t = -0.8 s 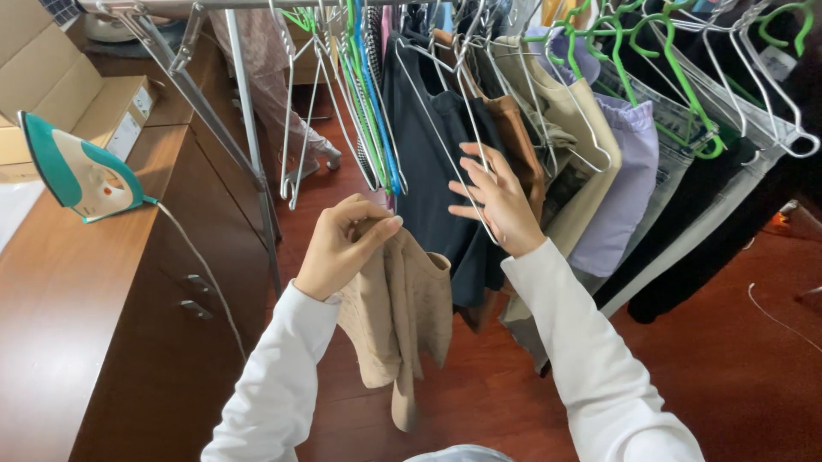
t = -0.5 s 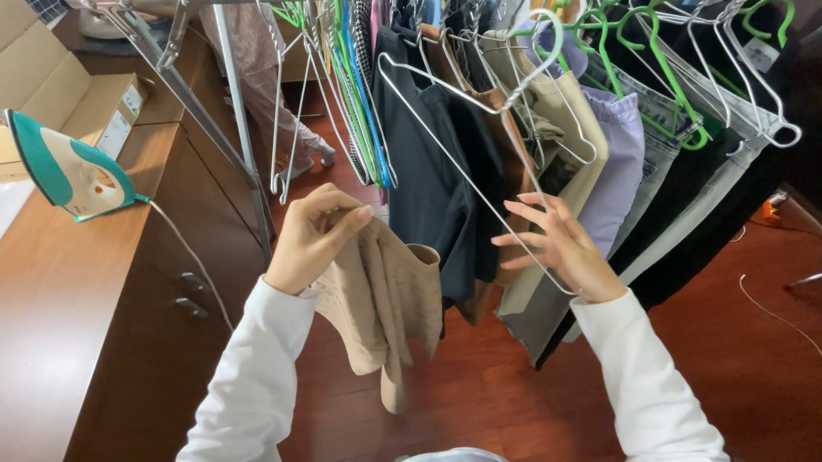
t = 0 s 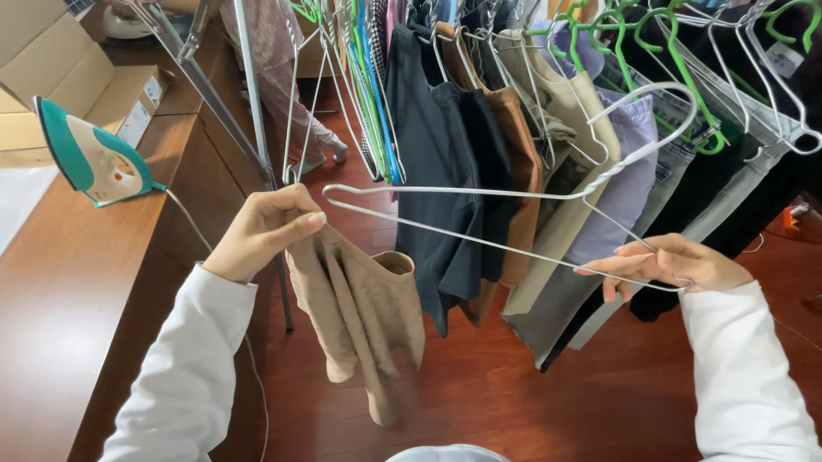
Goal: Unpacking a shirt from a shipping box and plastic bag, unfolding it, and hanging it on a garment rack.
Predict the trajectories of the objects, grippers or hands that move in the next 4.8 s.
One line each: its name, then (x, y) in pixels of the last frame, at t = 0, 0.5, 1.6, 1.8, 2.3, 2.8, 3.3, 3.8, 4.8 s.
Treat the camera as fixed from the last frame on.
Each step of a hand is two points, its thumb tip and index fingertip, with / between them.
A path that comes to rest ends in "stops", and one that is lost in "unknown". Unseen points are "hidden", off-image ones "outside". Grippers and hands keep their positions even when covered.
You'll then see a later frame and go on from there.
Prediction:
beige shirt: (357, 305) (353, 338) (370, 326) (361, 331) (358, 276) (349, 264) (384, 273) (397, 300) (412, 278)
white wire hanger: (552, 218) (511, 243) (447, 259) (416, 258) (422, 217) (368, 162) (362, 193) (396, 235) (434, 203)
left hand: (324, 216)/(320, 231) (351, 260)/(346, 272) (420, 265)/(416, 270) (431, 242)/(428, 245) (346, 205)/(343, 201) (286, 164)/(294, 151) (295, 199)/(297, 196) (334, 226)/(338, 223) (326, 207)/(332, 202)
right hand: (659, 255)/(618, 251) (614, 254)/(571, 254) (543, 264)/(501, 265) (506, 268)/(470, 272) (552, 235)/(508, 256) (491, 256)/(483, 247) (573, 189)/(561, 213) (510, 226)/(512, 238) (533, 205)/(534, 206)

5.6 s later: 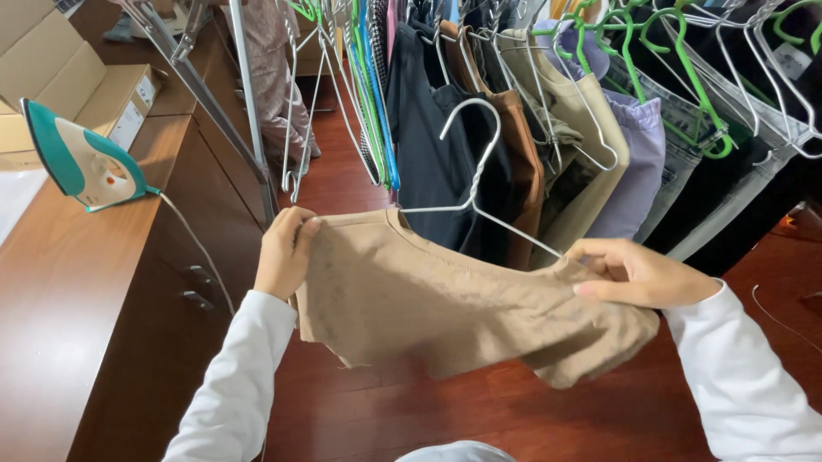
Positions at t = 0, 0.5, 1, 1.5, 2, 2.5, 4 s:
beige shirt: (456, 305) (524, 321) (459, 254) (427, 190) (418, 212) (408, 213) (427, 198)
white wire hanger: (471, 225) (495, 216) (458, 130) (425, 51) (410, 73) (404, 81) (415, 81)
left hand: (313, 219)/(315, 227) (402, 215)/(405, 202) (412, 189)/(415, 166) (355, 174)/(348, 143) (336, 177)/(332, 146) (350, 208)/(351, 178) (308, 320)/(306, 298)
right hand: (575, 294)/(553, 281) (565, 274)/(544, 263) (488, 197)/(478, 181) (443, 104)/(437, 90) (424, 131)/(425, 112) (422, 206)/(428, 174) (549, 263)/(537, 253)

